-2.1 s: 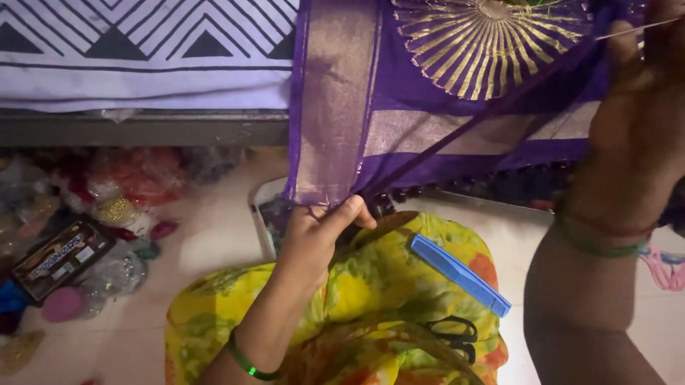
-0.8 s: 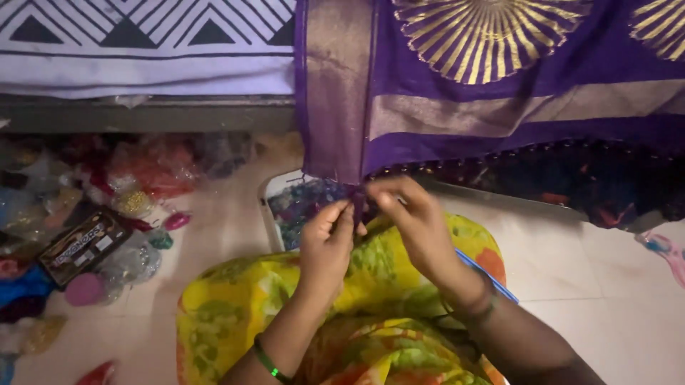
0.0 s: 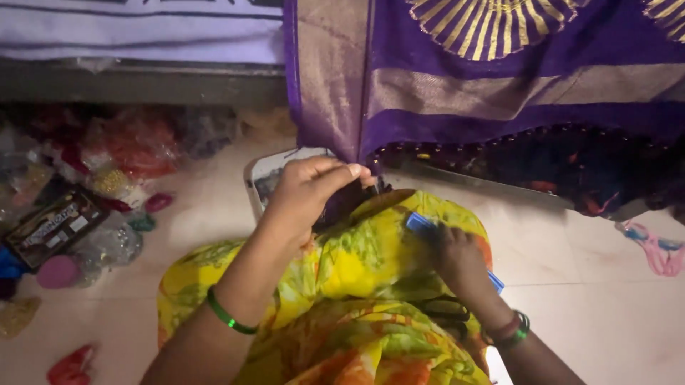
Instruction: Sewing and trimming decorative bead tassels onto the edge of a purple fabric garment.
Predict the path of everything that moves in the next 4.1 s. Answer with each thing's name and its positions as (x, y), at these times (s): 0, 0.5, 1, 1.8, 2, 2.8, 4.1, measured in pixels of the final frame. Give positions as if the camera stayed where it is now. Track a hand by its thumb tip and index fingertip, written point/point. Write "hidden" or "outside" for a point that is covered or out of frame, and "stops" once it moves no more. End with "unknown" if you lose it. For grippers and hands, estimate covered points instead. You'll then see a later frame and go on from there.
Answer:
purple saree with gold border: (460, 66) (459, 58) (462, 52) (462, 63) (465, 62) (473, 57) (470, 68)
blue plastic comb: (454, 251) (441, 186) (423, 180) (416, 274) (415, 290) stops
black-handled scissors: (439, 310) (439, 310) (439, 310) (439, 310) (439, 310) (382, 215) hidden
purple thread bundle: (345, 201) (342, 184) (340, 185) (351, 184) (349, 187) (351, 193) (359, 192)
left hand: (354, 169)/(363, 173) (341, 162)/(353, 170) (346, 162)/(356, 168) (352, 189)/(357, 185) (350, 200)/(345, 192) (360, 158)/(367, 167) (355, 188)/(367, 187)
right hand: (426, 249)/(435, 220) (402, 209)/(388, 185) (389, 198)/(363, 189) (377, 230)/(374, 220) (357, 166)/(351, 166) (384, 193)/(365, 207) (363, 182)/(363, 174)

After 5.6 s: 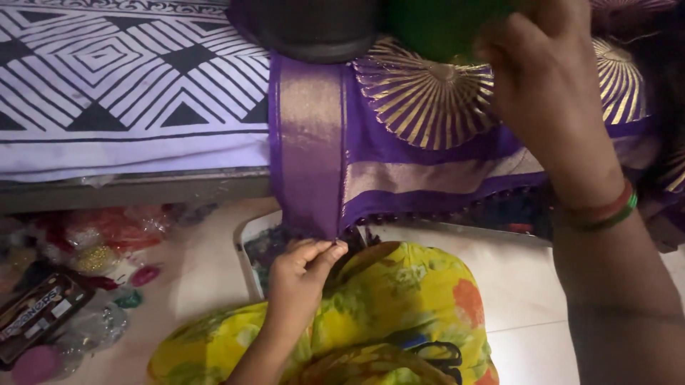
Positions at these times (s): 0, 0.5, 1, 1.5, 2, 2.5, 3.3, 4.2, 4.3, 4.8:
purple saree with gold border: (439, 152) (438, 145) (421, 147) (423, 143) (423, 141) (428, 135) (430, 135) (424, 133) (418, 132) (421, 140)
thin gold thread: hidden (354, 252) (332, 263) (309, 276) (329, 285) (346, 259) hidden hidden hidden hidden
left hand: (339, 249)/(338, 243) (340, 244)/(349, 245) (321, 241)/(333, 240) (331, 253)/(339, 245) (319, 242)/(331, 241) (328, 245)/(334, 243) (318, 249)/(322, 240) (313, 255)/(313, 246) (310, 255)/(305, 246) (327, 257)/(324, 253)
right hand: (499, 52)/(487, 60) (358, 287)/(346, 279) (588, 281)/(584, 267) (349, 303)/(322, 270) (417, 291)/(410, 267) (415, 277)/(400, 253) (306, 238)/(294, 233) (362, 271)/(336, 268) (351, 277)/(310, 270) (327, 248)/(312, 230)

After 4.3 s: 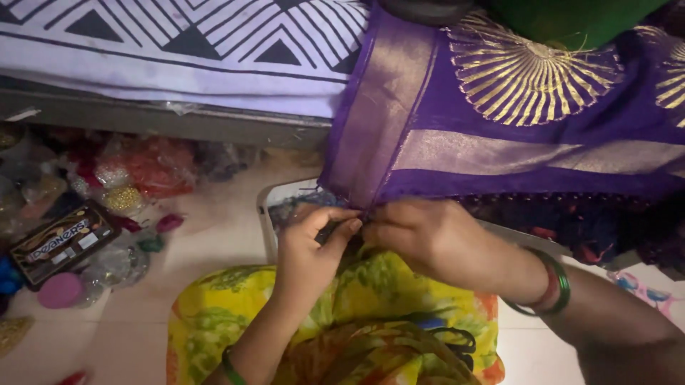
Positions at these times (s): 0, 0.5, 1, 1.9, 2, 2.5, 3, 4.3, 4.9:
purple saree with gold border: (495, 118) (496, 126) (493, 124) (493, 129) (492, 127) (484, 130) (482, 133) (487, 131) (492, 132)
left hand: (356, 223)/(353, 213) (368, 228)/(366, 224) (362, 226)/(360, 215) (373, 234)/(363, 226) (373, 234)/(363, 226) (361, 224)/(356, 220) (378, 238)/(375, 232) (375, 241)/(372, 240) (377, 250)/(375, 243)
right hand: (402, 249)/(366, 235) (382, 217)/(372, 196) (403, 241)/(379, 226) (387, 219)/(381, 221) (386, 218)/(381, 222) (384, 226)/(381, 224) (390, 228)/(396, 224) (399, 231)/(399, 224) (400, 207)/(398, 200)

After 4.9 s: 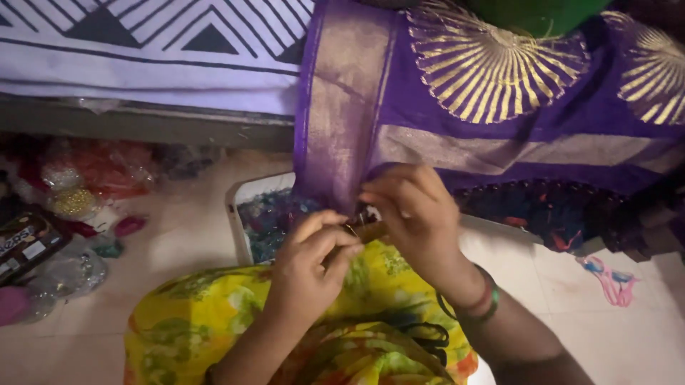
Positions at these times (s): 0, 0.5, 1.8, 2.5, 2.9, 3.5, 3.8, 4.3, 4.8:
black-handled scissors: (424, 337) (424, 337) (424, 337) (424, 337) hidden hidden hidden (427, 327) (478, 345)
thin gold thread: (352, 229) hidden (359, 220) (367, 225) (372, 227) (353, 222) (350, 248) (318, 231) (323, 221)
left hand: (351, 247)/(348, 240) (333, 229)/(350, 200) (354, 225)/(350, 220) (351, 229)/(346, 226) (368, 233)/(359, 230) (334, 220)/(329, 224) (345, 249)/(341, 244) (318, 216)/(314, 214) (325, 206)/(321, 199)
right hand: (372, 201)/(369, 194) (361, 238)/(358, 236) (375, 220)/(369, 208) (367, 222)/(362, 214) (387, 229)/(382, 227) (383, 233)/(384, 232) (355, 276)/(349, 262) outside/(413, 359) outside

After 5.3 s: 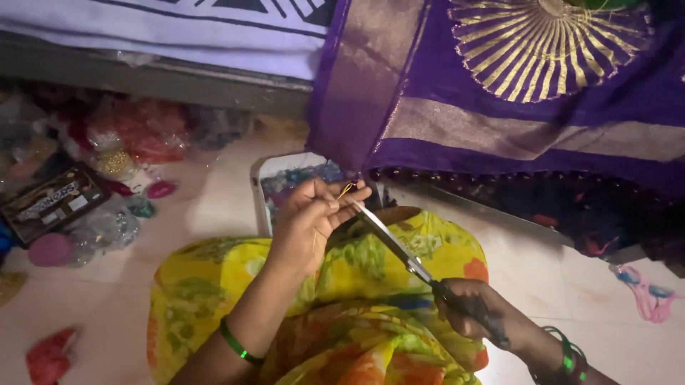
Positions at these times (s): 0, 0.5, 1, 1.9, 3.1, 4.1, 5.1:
purple saree with gold border: (488, 94) (488, 94) (500, 92) (494, 101) (494, 101) (493, 107) (482, 110)
black-handled scissors: (420, 271) (452, 268) (454, 225) (426, 218) (419, 296) stops
purple thread bundle: hidden hidden hidden hidden (361, 212) (374, 241) (366, 218)
thin gold thread: (346, 190) (354, 184) (362, 178) hidden hidden hidden hidden
left hand: (332, 201)/(329, 205) (345, 168)/(336, 144) (360, 183)/(368, 184) (347, 204)/(355, 207) (321, 221)/(316, 181) (336, 179)/(346, 183) (346, 210)/(344, 197)
right hand: (468, 327)/(448, 317) (464, 315)/(467, 303) (471, 285)/(479, 247) (452, 269)/(453, 235) (385, 225)/(374, 208) (385, 228)/(390, 221) (392, 216)/(384, 205)

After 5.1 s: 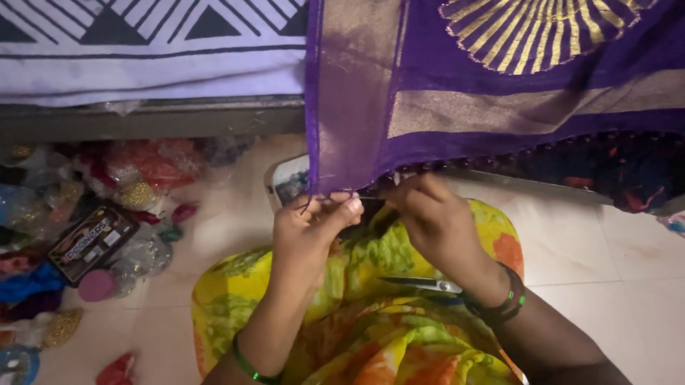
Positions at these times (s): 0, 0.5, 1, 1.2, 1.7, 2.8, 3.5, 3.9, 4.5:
left hand: (353, 208)/(349, 195) (349, 211)/(348, 201) (352, 211)/(348, 204) (353, 210)/(351, 204) (353, 215)/(350, 210) (352, 201)/(345, 189) (353, 208)/(350, 194) (355, 216)/(352, 205) (355, 222)/(354, 213)
right hand: (401, 208)/(390, 198) (406, 200)/(390, 191) (408, 200)/(386, 185) (402, 200)/(383, 187) (397, 201)/(380, 188) (395, 216)/(381, 199) (408, 207)/(390, 195) (417, 203)/(393, 188) (410, 203)/(386, 189)

